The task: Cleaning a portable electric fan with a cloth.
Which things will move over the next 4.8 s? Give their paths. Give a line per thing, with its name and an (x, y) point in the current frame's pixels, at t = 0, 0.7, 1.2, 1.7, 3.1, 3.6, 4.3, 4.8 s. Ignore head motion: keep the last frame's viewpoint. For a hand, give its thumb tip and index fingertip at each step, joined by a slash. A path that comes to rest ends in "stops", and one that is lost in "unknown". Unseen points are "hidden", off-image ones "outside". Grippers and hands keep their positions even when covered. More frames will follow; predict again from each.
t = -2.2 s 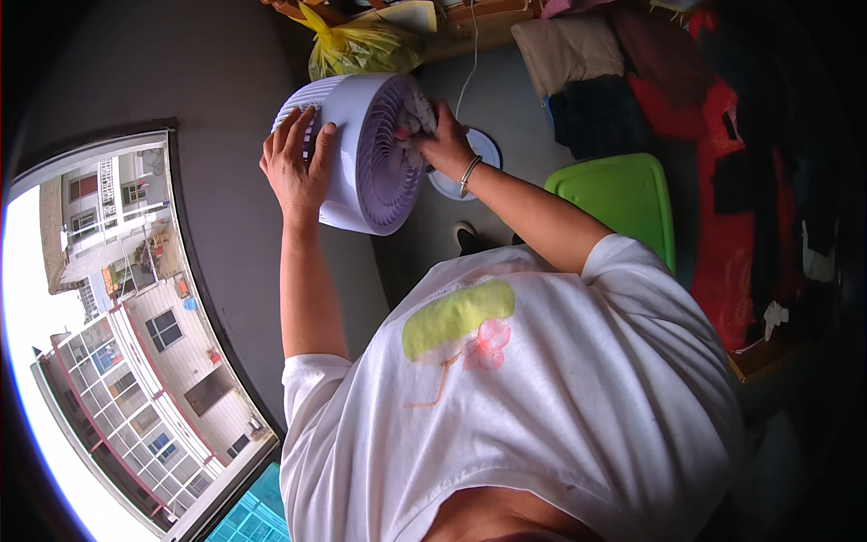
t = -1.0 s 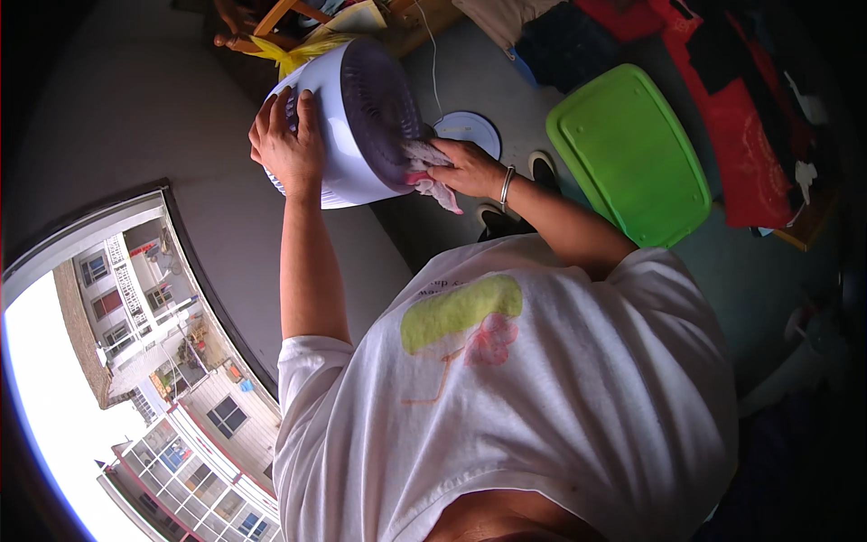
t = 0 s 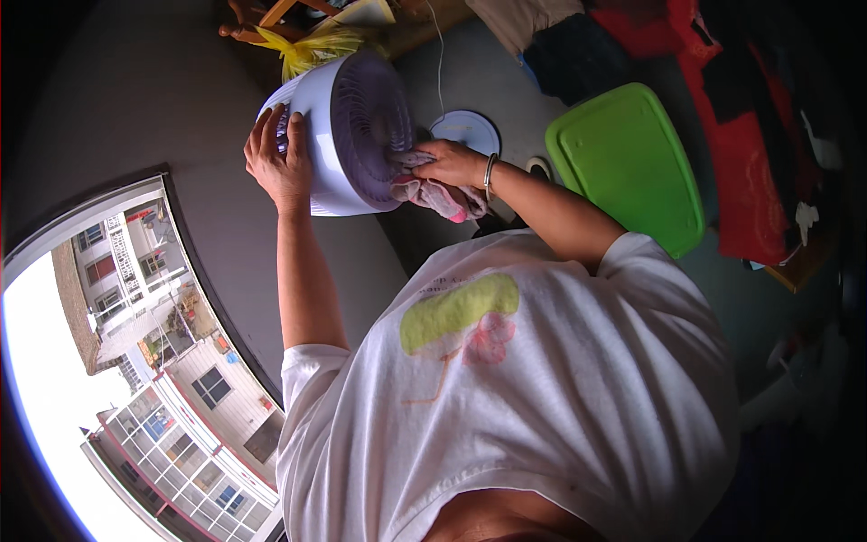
pink and white cloth: (429, 190) (442, 197) (443, 176) (438, 191) (431, 188) (467, 125) (448, 176) (409, 290)
right hand: (415, 173)/(408, 163) (416, 187)/(406, 182) (420, 162)/(411, 161) (410, 180)/(406, 178) (411, 180)/(391, 171) (455, 110)/(432, 106) (444, 159)/(417, 147) (415, 189)/(400, 184)

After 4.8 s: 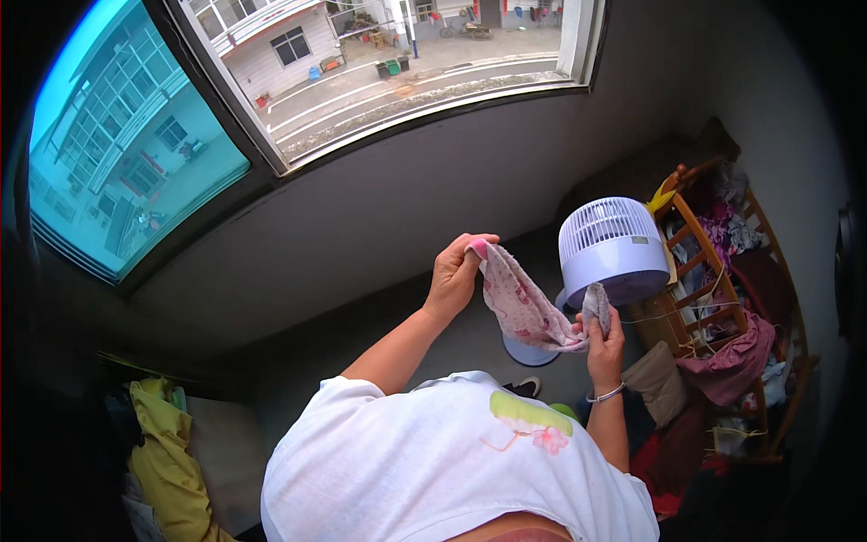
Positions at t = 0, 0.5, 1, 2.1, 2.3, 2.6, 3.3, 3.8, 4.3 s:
pink and white cloth: (522, 306) (485, 274) (466, 236) (453, 275) (477, 279) (482, 282) (466, 263) (489, 278) (522, 269)
left hand: (480, 244)/(497, 240) (383, 212)/(414, 190) (425, 234)/(459, 197) (511, 252)/(502, 240) (493, 252)/(498, 245) (476, 246)/(479, 251) (452, 241)/(449, 250) (484, 274)/(485, 254) (503, 300)/(512, 297)
right hand: (592, 316)/(590, 304) (597, 303)/(596, 287) (595, 275)/(588, 276) (521, 250)/(507, 261) (516, 248)/(500, 250) (514, 243)/(500, 245) (517, 241)/(509, 229) (504, 265)/(494, 255) (552, 239)/(543, 232)

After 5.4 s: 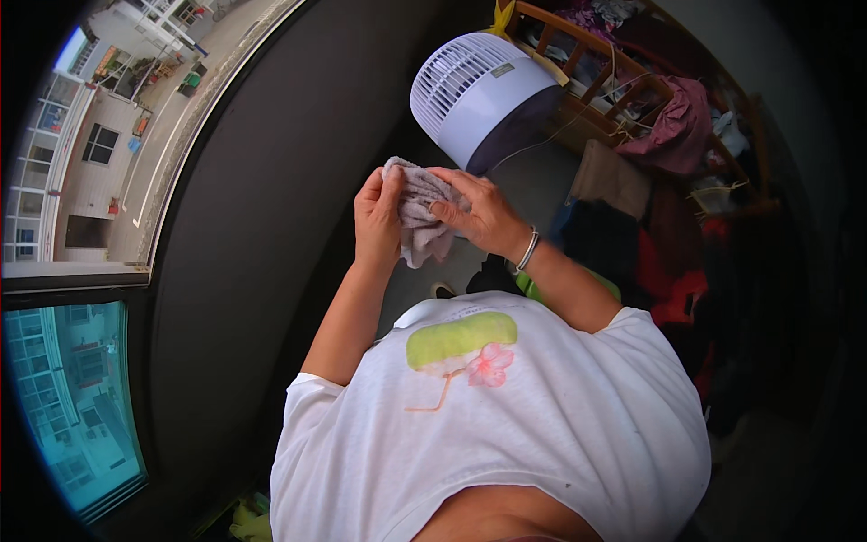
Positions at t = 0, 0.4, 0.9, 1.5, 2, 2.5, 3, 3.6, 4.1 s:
pink and white cloth: (420, 209) (485, 176) (583, 153) (547, 107) (557, 82) (515, 55) (528, 61) (535, 67) (542, 70)
left hand: (399, 172)/(411, 178) (463, 144)/(473, 142) (553, 131)/(555, 113) (516, 125)/(487, 83) (525, 137)/(506, 90) (536, 130)/(521, 94) (547, 124)/(520, 89) (551, 116)/(530, 82) (549, 117)/(531, 85)
right hand: (432, 217)/(435, 167) (463, 218)/(508, 148) (588, 138)/(586, 120) (546, 106)/(549, 77) (559, 92)/(559, 69) (529, 66)/(511, 38) (546, 74)/(523, 44) (549, 84)/(534, 52) (555, 86)/(539, 52)

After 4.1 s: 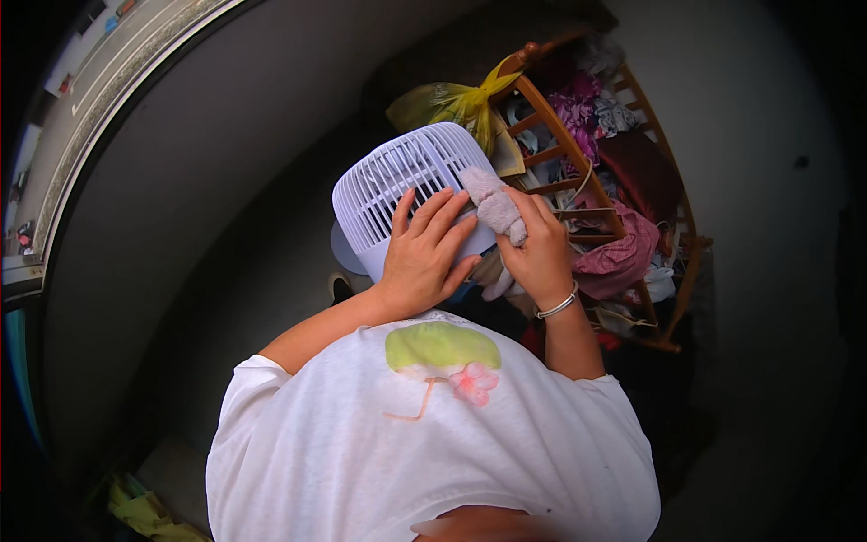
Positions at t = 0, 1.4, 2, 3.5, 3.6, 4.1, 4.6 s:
pink and white cloth: (494, 207) (462, 180) (492, 217) (456, 210) (440, 183) (465, 229) (438, 186)
left hand: (473, 261)/(472, 220) (471, 266)/(469, 233) (469, 269)/(468, 248) (456, 273)/(457, 252) (454, 275)/(454, 254) (457, 272)/(451, 245) (449, 274)/(447, 257)
right hand: (499, 230)/(504, 187) (474, 202)/(472, 163) (499, 238)/(499, 195) (465, 238)/(464, 194) (453, 209)/(452, 168) (476, 251)/(471, 208) (455, 208)/(449, 168)

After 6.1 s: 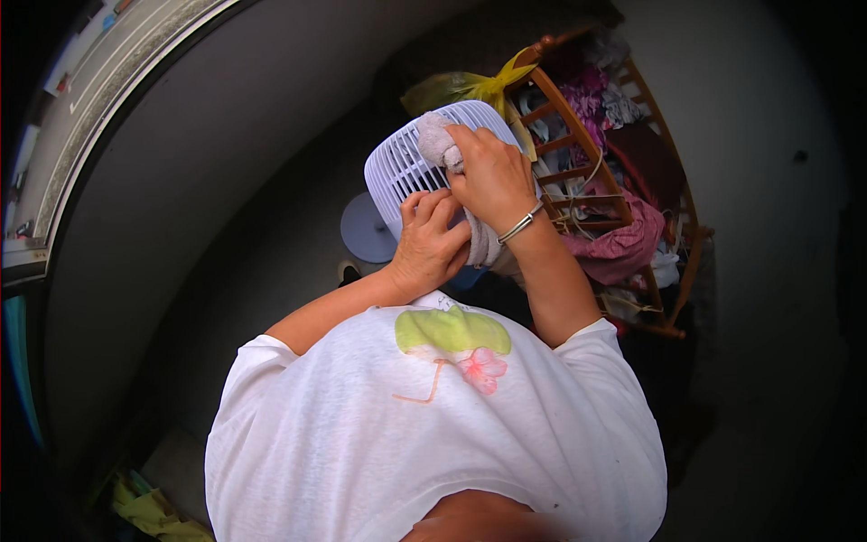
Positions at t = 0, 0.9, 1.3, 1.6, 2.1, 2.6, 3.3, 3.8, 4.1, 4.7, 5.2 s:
pink and white cloth: (440, 146) (452, 138) (342, 179) (338, 184) (360, 194) (387, 197) (376, 180) (379, 210) (383, 190) (380, 195) (389, 215)
left hand: (461, 247)/(468, 231) (452, 221)/(433, 155) (317, 167)/(338, 151) (299, 173)/(329, 153) (360, 193)/(343, 160) (401, 204)/(370, 166) (390, 174)/(369, 155) (394, 205)/(378, 188) (394, 183)/(381, 164) (392, 190)/(376, 173) (401, 215)/(386, 194)
right hand: (459, 168)/(454, 132) (446, 158)/(467, 99) (381, 252)/(381, 187) (368, 275)/(368, 229) (481, 197)/(488, 166) (465, 193)/(460, 163) (460, 199)/(454, 171) (456, 199)/(451, 170) (460, 187)/(457, 159) (463, 195)/(459, 166) (459, 197)/(454, 168)

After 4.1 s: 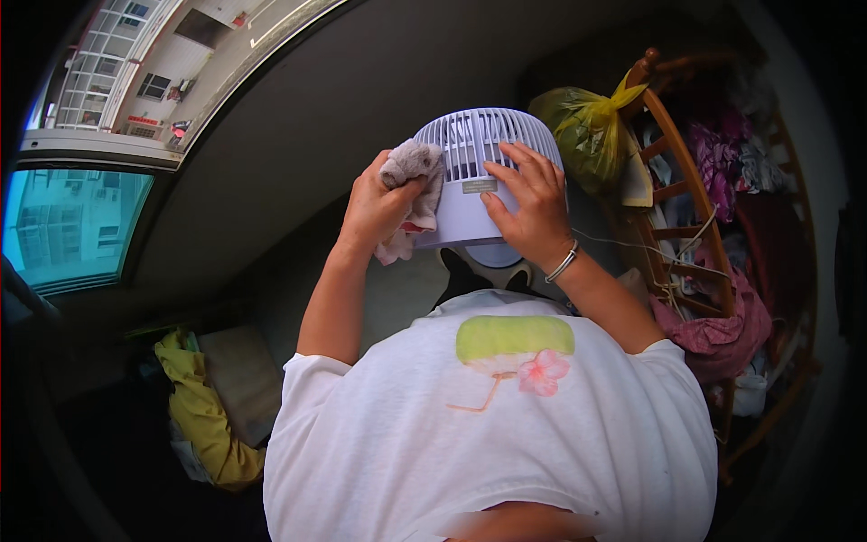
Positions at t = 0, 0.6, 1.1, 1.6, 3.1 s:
pink and white cloth: (412, 183) (407, 187) (409, 206) (405, 166) (407, 149)
left hand: (421, 179)/(418, 160) (416, 184)/(411, 167) (418, 209)/(415, 187) (411, 161)/(409, 145) (407, 149)/(406, 133)

